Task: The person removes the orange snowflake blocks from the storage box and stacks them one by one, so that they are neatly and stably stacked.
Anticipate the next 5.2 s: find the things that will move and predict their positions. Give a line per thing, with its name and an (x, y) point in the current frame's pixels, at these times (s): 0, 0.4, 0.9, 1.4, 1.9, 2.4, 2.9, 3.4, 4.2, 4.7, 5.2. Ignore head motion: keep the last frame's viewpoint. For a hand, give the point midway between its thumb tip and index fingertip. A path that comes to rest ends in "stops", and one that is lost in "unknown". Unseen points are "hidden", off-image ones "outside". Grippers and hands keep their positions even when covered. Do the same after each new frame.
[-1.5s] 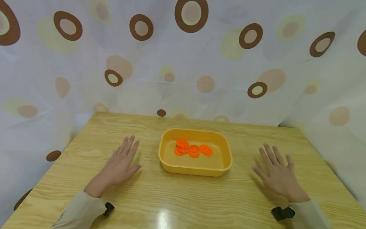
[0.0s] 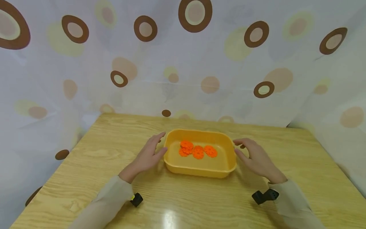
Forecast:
right hand: (236, 145) (229, 143) (222, 136) (216, 130) (210, 132) (207, 139) (210, 145) (210, 147) (210, 151) (210, 149) (211, 145)

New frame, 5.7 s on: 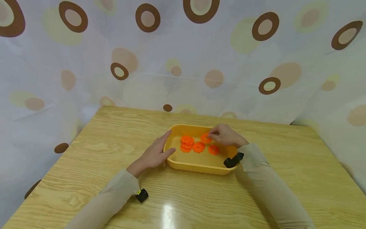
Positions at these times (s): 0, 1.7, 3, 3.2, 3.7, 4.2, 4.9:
orange snowflake block: (206, 139) (233, 136) (251, 155) (250, 155) (249, 155) stops
right hand: (210, 136) (241, 136) (254, 150) (254, 151) (253, 149) (252, 148) (248, 141)

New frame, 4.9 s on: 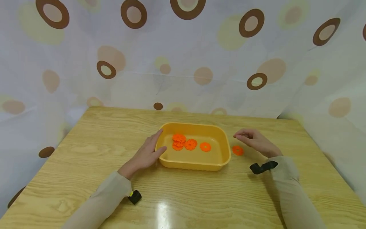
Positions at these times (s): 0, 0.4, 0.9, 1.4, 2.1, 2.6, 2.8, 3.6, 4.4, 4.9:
right hand: (238, 136) (233, 134) (224, 135) (218, 129) (211, 128) (208, 127) (207, 127) (204, 138) (207, 144) (208, 146)

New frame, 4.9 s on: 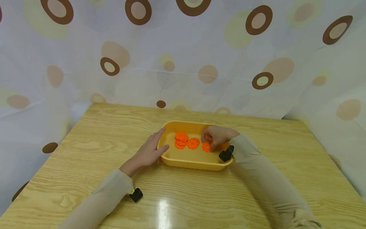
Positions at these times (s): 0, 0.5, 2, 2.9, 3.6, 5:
orange snowflake block: (207, 147) (207, 146) (209, 139) (221, 133) (230, 132) (242, 140)
right hand: (211, 146) (212, 145) (215, 135) (228, 130) (237, 130) (248, 138)

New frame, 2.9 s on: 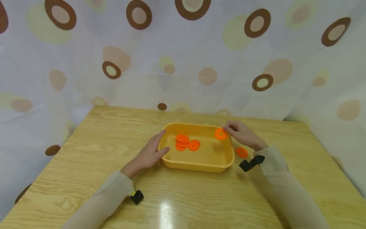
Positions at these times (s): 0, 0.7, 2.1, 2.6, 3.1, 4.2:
orange snowflake block: (221, 134) (230, 134) (242, 141) (242, 149) stops
right hand: (228, 131) (237, 132) (248, 139) (247, 146) stops

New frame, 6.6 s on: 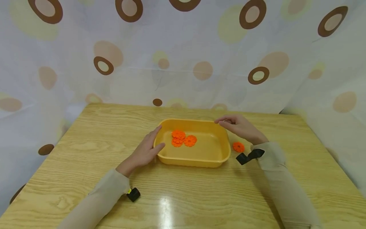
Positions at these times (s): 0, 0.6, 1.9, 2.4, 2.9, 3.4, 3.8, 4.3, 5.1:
right hand: (220, 122) (212, 116) (198, 126) (196, 132) (195, 138) (195, 139) (195, 141) stops

